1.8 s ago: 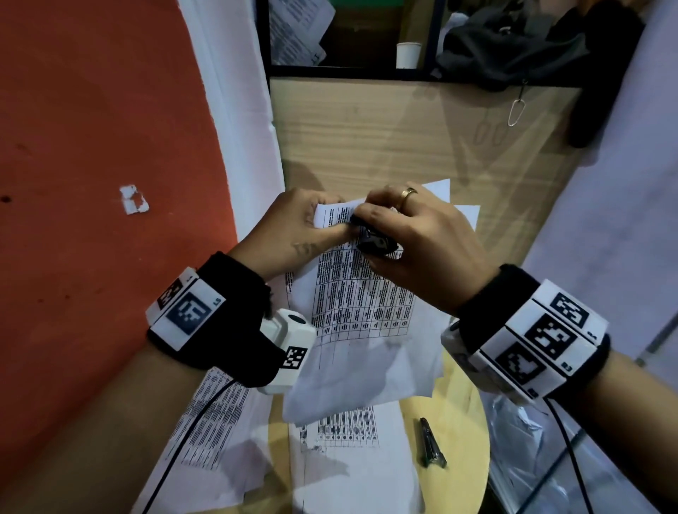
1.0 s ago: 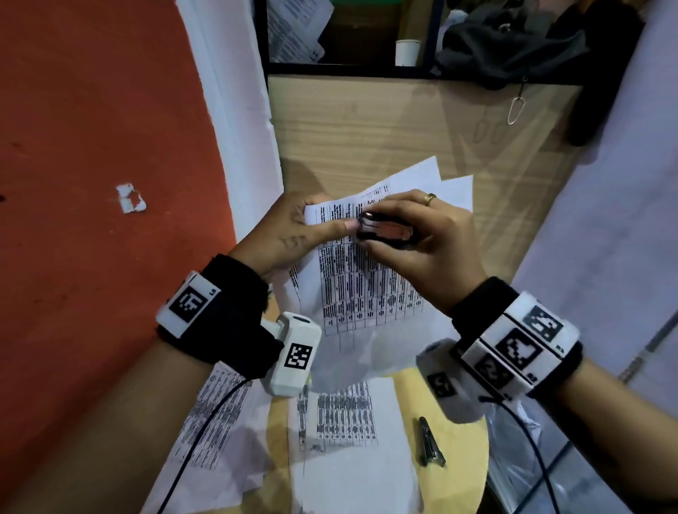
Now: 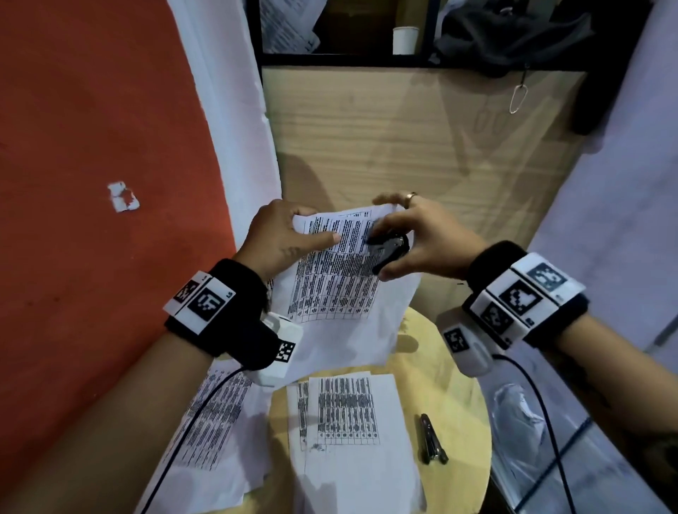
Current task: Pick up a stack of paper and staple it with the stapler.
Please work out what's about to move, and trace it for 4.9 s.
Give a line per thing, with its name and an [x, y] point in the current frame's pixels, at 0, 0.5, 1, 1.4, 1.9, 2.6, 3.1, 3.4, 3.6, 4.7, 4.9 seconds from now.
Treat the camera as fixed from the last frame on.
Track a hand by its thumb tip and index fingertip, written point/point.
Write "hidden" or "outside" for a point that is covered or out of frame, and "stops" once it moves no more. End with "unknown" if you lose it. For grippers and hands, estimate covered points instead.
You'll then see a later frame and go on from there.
stack of printed paper sheets: [341, 291] [343, 297] [361, 306] [344, 306] [351, 303] [358, 259] [362, 263] [341, 247] [345, 258] [339, 257] [316, 261]
black claw staple remover: [390, 250] [398, 241] [386, 230] [374, 224] [371, 217] [378, 198] [385, 193] [404, 183] [398, 213] [405, 244] [402, 261]
left hand: [355, 234]/[335, 227] [370, 216]/[357, 210] [380, 218]/[362, 221] [364, 214]/[356, 222] [370, 209]/[357, 217] [355, 189]/[355, 186] [369, 173]/[366, 181] [353, 178]/[337, 181] [354, 183]/[334, 193] [302, 230]/[281, 208] [262, 230]/[261, 217]
right hand: [380, 275]/[367, 238] [378, 265]/[369, 227] [380, 243]/[374, 206] [369, 235]/[361, 205] [366, 227]/[360, 200] [361, 207]/[361, 181] [362, 206]/[367, 179] [374, 186]/[384, 170] [372, 223]/[381, 205] [399, 251]/[404, 235] [397, 269]/[400, 253]

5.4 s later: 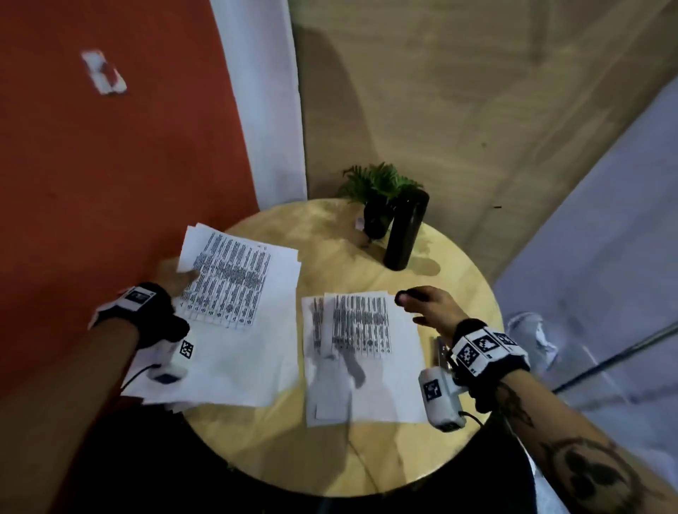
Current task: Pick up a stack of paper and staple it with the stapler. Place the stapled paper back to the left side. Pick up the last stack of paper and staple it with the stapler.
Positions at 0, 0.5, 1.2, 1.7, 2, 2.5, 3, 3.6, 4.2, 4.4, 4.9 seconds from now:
stack of printed paper sheets: [228, 318] [228, 330] [235, 340] stops
stack of printed paper sheets: [362, 358] [362, 358] [365, 351] [363, 354] [368, 334] [377, 305] [375, 297] [430, 218] [478, 181] [485, 203] [518, 224]
black claw staple remover: [411, 296] [393, 366] [389, 368] [390, 365] [425, 336] [426, 274] [415, 266] [470, 175] [500, 135] [503, 82] [455, 93]
left hand: [200, 273]/[191, 270] [199, 326]/[183, 289] [341, 319]/[308, 300] [323, 341]/[313, 338] [329, 313]/[321, 303] [333, 281]/[322, 281] [327, 282]/[315, 270] [415, 135]/[398, 121] [435, 84]/[401, 105] [430, 74]/[408, 94] [467, 55]/[421, 78]
right hand: [397, 296]/[401, 294] [380, 374]/[391, 373] [383, 375]/[396, 375] [384, 369]/[392, 373] [417, 337]/[421, 333] [414, 290]/[414, 264] [407, 284]/[402, 252] [445, 210]/[435, 160] [456, 182]/[448, 118] [459, 120]/[475, 44] [442, 117]/[439, 69]

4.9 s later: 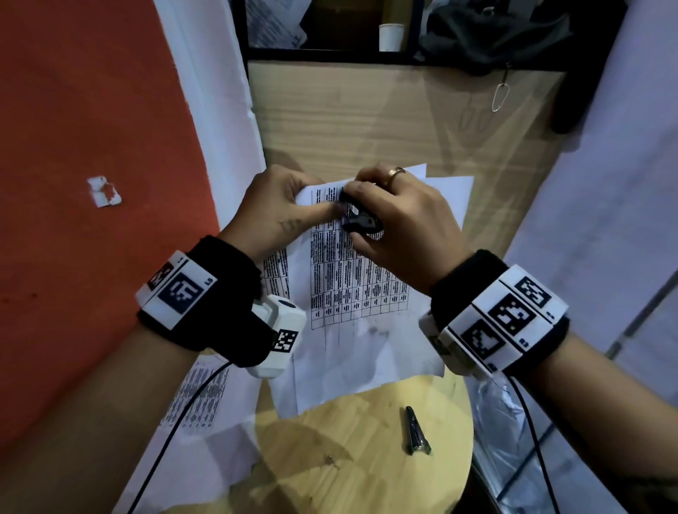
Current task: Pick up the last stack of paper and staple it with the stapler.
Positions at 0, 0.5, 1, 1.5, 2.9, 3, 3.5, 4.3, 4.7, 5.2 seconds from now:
stack of printed paper sheets: [360, 297] [359, 305] [357, 309] [369, 287] [336, 295] [333, 291] [338, 303] [348, 313] [349, 318] [353, 304]
black claw staple remover: [360, 216] [362, 214] [368, 222] [374, 224] [382, 246] [380, 247] [389, 232] [366, 229] [365, 231] [373, 223]
left hand: [358, 200]/[340, 206] [362, 201]/[341, 210] [363, 214]/[355, 216] [354, 218]/[349, 222] [347, 235]/[328, 227] [352, 230]/[340, 218] [348, 222]/[340, 231] [362, 225]/[333, 238] [359, 231]/[344, 238] [355, 215]/[352, 221]
right hand: [354, 230]/[348, 203] [353, 222]/[351, 202] [360, 222]/[358, 215] [354, 232]/[358, 208] [371, 270]/[360, 243] [369, 271]/[358, 244] [368, 256]/[368, 221] [358, 241]/[351, 216] [356, 238]/[350, 222] [352, 231]/[358, 210]

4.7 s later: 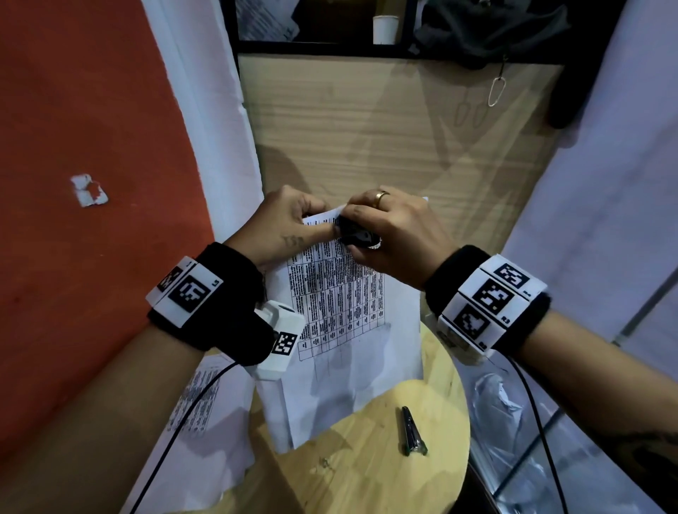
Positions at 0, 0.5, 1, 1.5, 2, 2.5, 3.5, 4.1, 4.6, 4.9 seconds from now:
stack of printed paper sheets: [341, 323] [346, 308] [341, 315] [313, 302] [312, 288] [315, 293] [335, 313] [311, 324] [317, 340] [313, 339]
black claw staple remover: [357, 232] [365, 223] [367, 228] [366, 228] [369, 246] [369, 251] [387, 267] [351, 227] [370, 232] [381, 228]
left hand: [351, 232]/[335, 239] [346, 216]/[344, 222] [343, 220]/[339, 226] [341, 230]/[332, 228] [339, 239]/[332, 233] [346, 249]/[334, 247] [331, 243]/[313, 245] [338, 249]/[324, 240] [344, 243]/[322, 257] [347, 233]/[334, 245]
right hand: [347, 240]/[342, 222] [344, 232]/[350, 210] [337, 233]/[349, 225] [335, 246]/[347, 234] [349, 232]/[345, 234] [348, 242]/[348, 242] [383, 242]/[370, 245] [330, 245]/[336, 233] [335, 249]/[344, 235] [342, 241]/[352, 225]

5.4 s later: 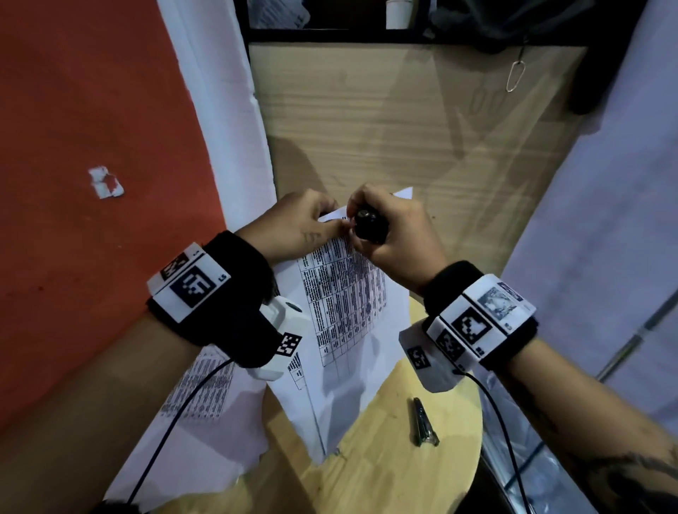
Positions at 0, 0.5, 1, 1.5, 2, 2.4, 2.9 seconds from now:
stack of printed paper sheets: [339, 326] [334, 312] [318, 270] [302, 269] [275, 331] [189, 413] [190, 416]
black claw staple remover: [370, 225] [393, 235] [406, 237] [414, 225] [341, 320] [343, 358] [346, 403]
left hand: [359, 220]/[333, 237] [334, 219]/[328, 222] [315, 205]/[338, 187] [230, 210]/[216, 193] [240, 327]/[228, 316] [153, 396]/[138, 384] [229, 440]/[227, 410]
right hand: [350, 233]/[349, 215] [366, 248]/[374, 235] [374, 248]/[390, 230] [375, 229]/[396, 225] [327, 307]/[339, 304] [327, 350]/[336, 356] [334, 402]/[343, 409]

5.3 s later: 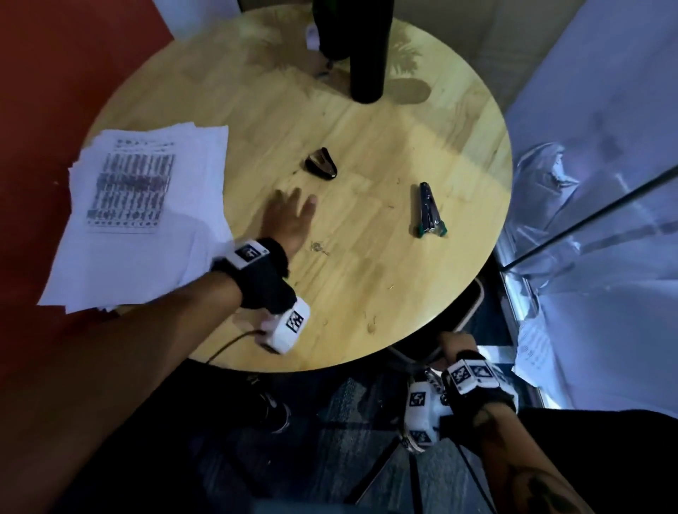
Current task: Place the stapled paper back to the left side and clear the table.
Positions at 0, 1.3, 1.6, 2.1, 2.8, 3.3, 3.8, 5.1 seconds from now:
small metal and green stapler: [428, 210] [428, 210] [435, 221] [266, 148] [248, 164] stops
dark waste bin with light rim: [440, 326] [415, 343] [414, 347] [414, 350] [425, 340] [421, 342] [422, 351] [429, 343]
left hand: [311, 206]/[296, 197] [387, 257]/[383, 218] [419, 217]/[444, 211] [260, 159]/[251, 147] [421, 180]/[407, 159] [384, 204]/[381, 173] [377, 118]/[342, 109] [336, 279]/[314, 247]
right hand: [440, 332]/[439, 337] [428, 357]/[428, 360] [429, 349]/[433, 354] [427, 349]/[428, 352] [434, 344]/[436, 350] [427, 344]/[429, 347] [424, 345]/[422, 348] [438, 361]/[441, 364]

